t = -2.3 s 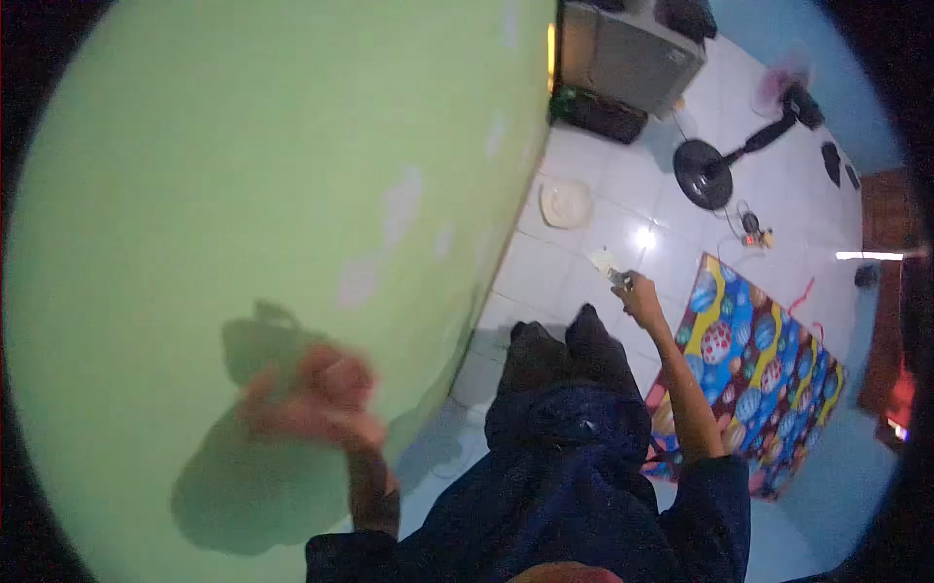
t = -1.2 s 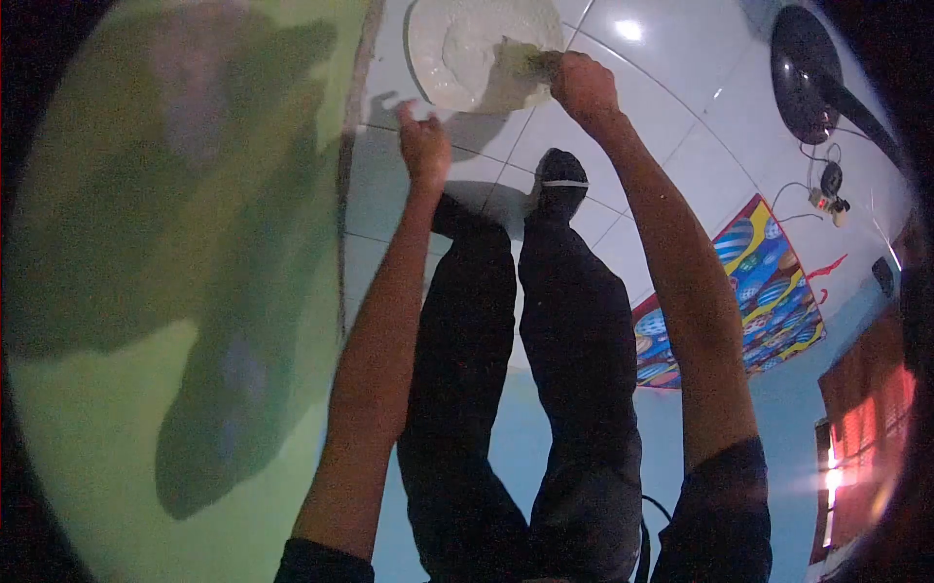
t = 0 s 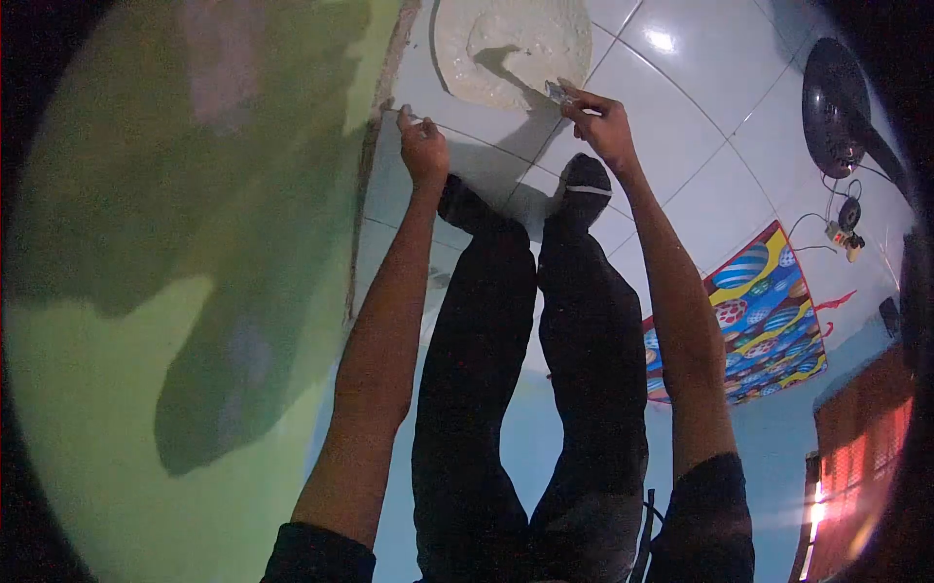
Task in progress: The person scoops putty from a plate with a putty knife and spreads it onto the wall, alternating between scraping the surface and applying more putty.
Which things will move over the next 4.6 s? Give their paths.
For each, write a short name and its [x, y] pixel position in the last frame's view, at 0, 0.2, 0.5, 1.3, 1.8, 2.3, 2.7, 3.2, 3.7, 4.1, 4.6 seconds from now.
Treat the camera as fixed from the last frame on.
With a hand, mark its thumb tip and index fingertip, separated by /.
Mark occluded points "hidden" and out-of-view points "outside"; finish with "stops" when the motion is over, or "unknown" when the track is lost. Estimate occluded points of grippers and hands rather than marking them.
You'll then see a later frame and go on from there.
putty knife with green handle: [556, 92] [559, 101] [555, 102] [600, 202] [564, 136] [563, 106] [477, 81] [405, 52] [447, 32] [571, 87] [574, 90]
left hand: [429, 121]/[406, 109] [435, 126]/[409, 114] [443, 134]/[410, 117] [426, 305]/[396, 283] [514, 323]/[499, 299] [601, 335]/[594, 300] [595, 351]/[601, 309] [574, 334]/[575, 289] [572, 324]/[575, 276] [572, 328]/[576, 277] [581, 319]/[579, 275]
right hand: [568, 109]/[564, 89] [571, 115]/[561, 101] [559, 108]/[558, 106] [604, 255]/[614, 194] [574, 165]/[579, 125] [571, 128]/[574, 100] [488, 104]/[489, 68] [422, 72]/[419, 38] [455, 53]/[461, 15] [575, 104]/[580, 88] [580, 100]/[573, 90]

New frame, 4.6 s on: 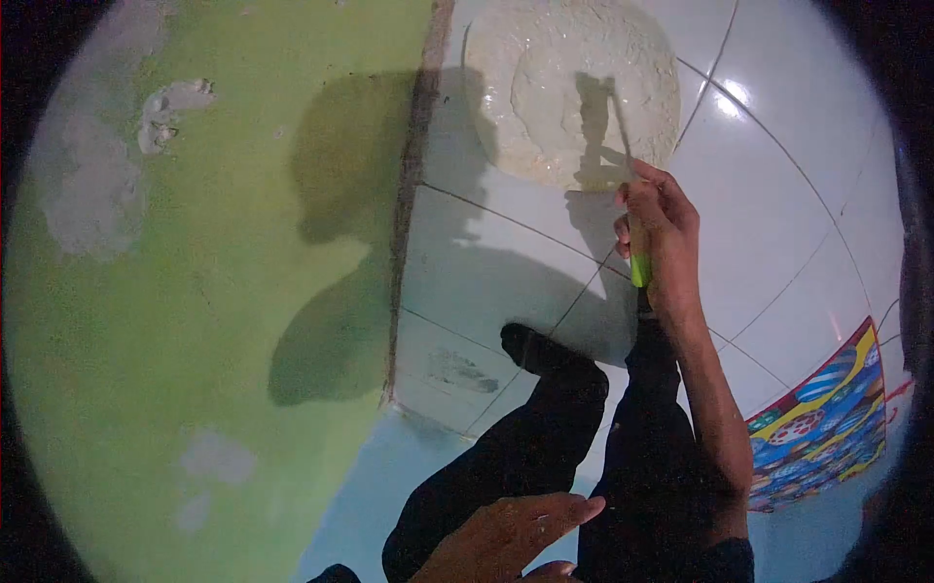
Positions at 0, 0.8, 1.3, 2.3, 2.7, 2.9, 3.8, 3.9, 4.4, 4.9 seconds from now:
putty knife with green handle: [630, 168] [246, 136] [287, 127] [329, 186] [134, 120] [258, 143] [378, 170] [364, 153] [367, 138] [344, 81]
left hand: [571, 564]/[590, 498] [578, 550]/[593, 485] [565, 544]/[578, 483] [601, 538]/[616, 466] [615, 542]/[631, 474] [606, 529]/[620, 469] [622, 514]/[632, 453] [627, 516]/[637, 453] [629, 531]/[660, 469] [624, 527]/[657, 460]
right hand: [638, 186]/[630, 167] [298, 162]/[261, 102] [333, 164]/[311, 100] [367, 211]/[346, 175] [208, 134]/[177, 64] [307, 175]/[271, 119] [416, 188]/[389, 149] [409, 184]/[389, 141] [384, 179]/[376, 141] [345, 118]/[356, 94]

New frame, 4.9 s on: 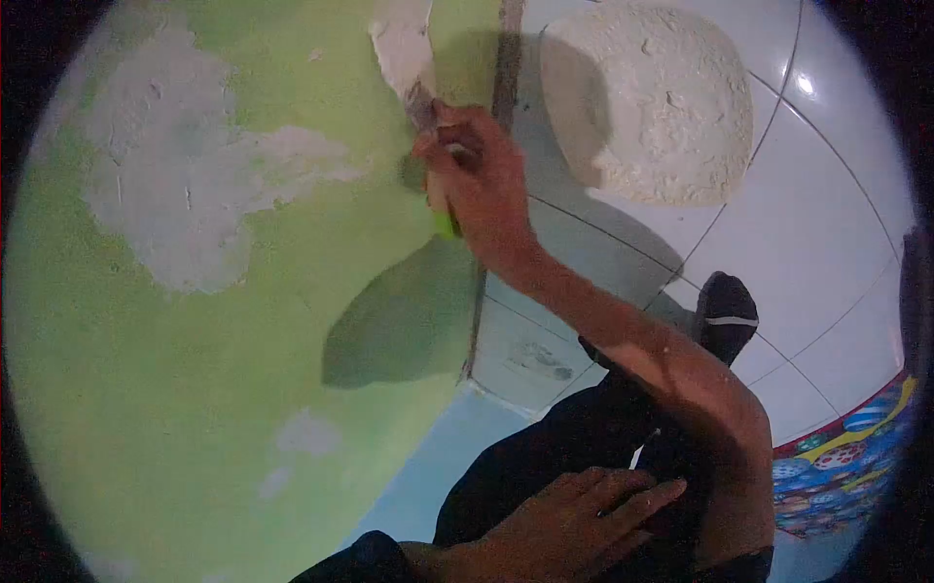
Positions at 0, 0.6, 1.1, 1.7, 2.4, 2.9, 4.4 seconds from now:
putty knife with green handle: [422, 109] [453, 108] [371, 110] [400, 122] [256, 203] [377, 159] outside
left hand: [641, 532]/[680, 480] [632, 536]/[676, 482] [641, 541]/[681, 489] [650, 541]/[687, 491] [651, 547]/[690, 490] [644, 555]/[685, 499] [654, 546]/[701, 486]
right hand: [427, 147]/[435, 120] [457, 131]/[464, 112] [389, 149]/[395, 113] [419, 168]/[422, 132] [327, 211]/[281, 185] [461, 190]/[414, 150] [454, 33]/[465, 6]

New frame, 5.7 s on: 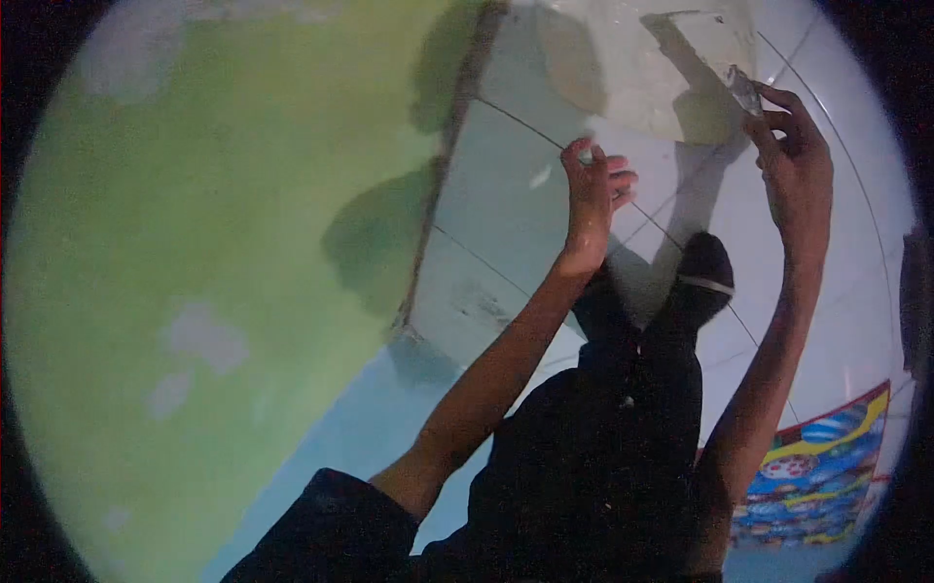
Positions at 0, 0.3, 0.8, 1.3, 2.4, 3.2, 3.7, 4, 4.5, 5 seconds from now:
putty knife with green handle: [744, 92] [756, 131] [716, 104] [662, 220] [536, 343] [546, 336] [558, 322] [556, 323] [576, 310] [575, 318]
cream plate of putty: [647, 44] [652, 42] [654, 37] [623, 128] [525, 283] stops
left hand: [601, 147]/[591, 139] [620, 126]/[627, 116] [617, 104]/[609, 93] [595, 200]/[587, 186] [516, 440]/[524, 422] [529, 516]/[540, 501] [518, 514]/[527, 497] [488, 507]/[494, 490] [474, 495]/[478, 477] [489, 503]/[493, 487]
right hand: [752, 118]/[755, 90] [763, 155]/[773, 130] [727, 120]/[729, 90] [662, 228]/[673, 203] [538, 358]/[546, 340] [544, 349]/[558, 335] [556, 334]/[567, 318] [557, 336]/[564, 321] [574, 325]/[587, 309] [564, 322]/[578, 303]

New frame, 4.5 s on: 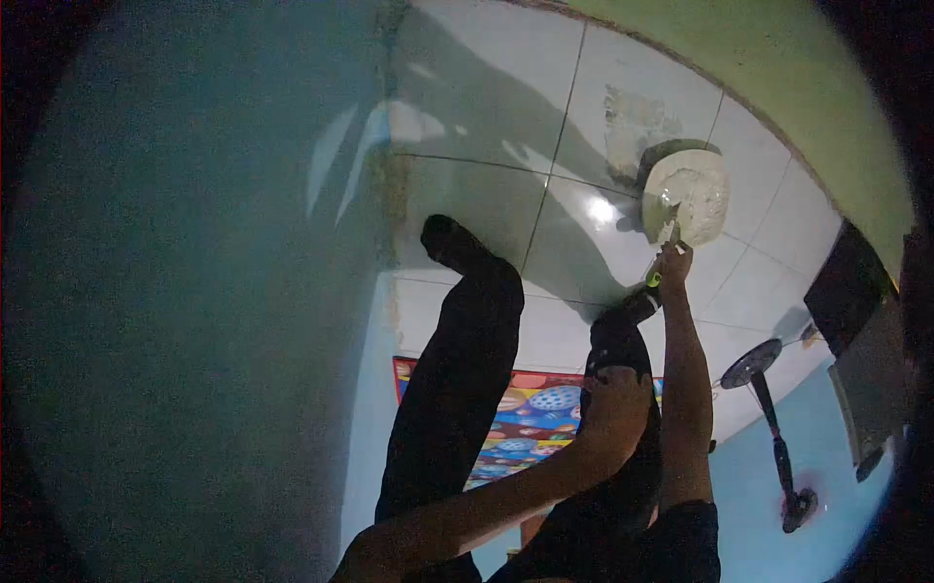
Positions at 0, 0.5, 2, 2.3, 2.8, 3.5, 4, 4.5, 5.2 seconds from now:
putty knife with green handle: [673, 236] [667, 239] [681, 227] [669, 188] [549, 77] [523, 24] [496, 66] [488, 80] [484, 41]
left hand: [633, 406]/[635, 377] [604, 421]/[609, 394] [621, 414]/[629, 391] [615, 472]/[616, 440] [464, 241]/[473, 242] [458, 226]/[478, 227] [457, 220]/[477, 227] [456, 229]/[477, 228] unknown
right hand: [664, 243]/[676, 242] [660, 234]/[669, 231] [675, 233]/[686, 229] [667, 205]/[680, 193] [566, 95]/[562, 74] [541, 28]/[543, 27] [512, 83]/[514, 75] [493, 102]/[494, 88] [480, 56]/[485, 56]

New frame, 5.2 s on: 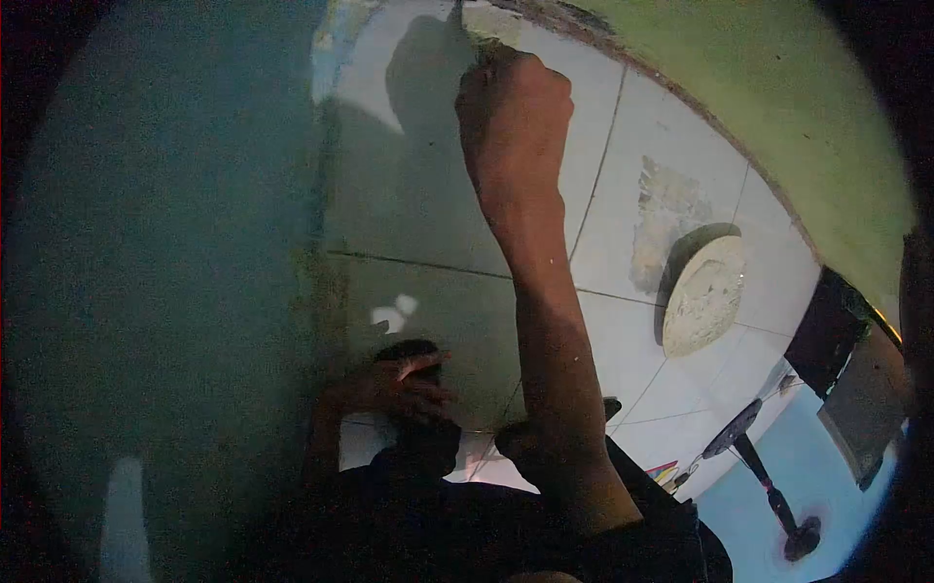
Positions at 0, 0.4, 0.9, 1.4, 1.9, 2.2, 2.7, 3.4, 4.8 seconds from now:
putty knife with green handle: [496, 52] [495, 19] [592, 29] [538, 1] [576, 28] [607, 29] [584, 50] [577, 22] [620, 56]
right hand: [487, 77]/[492, 80] [509, 45]/[516, 39] [642, 46]/[613, 22] [548, 41]/[532, 1] [594, 62]/[584, 35] [624, 55]/[621, 29] [597, 88]/[608, 55] [587, 41]/[590, 28] [626, 87]/[635, 71]

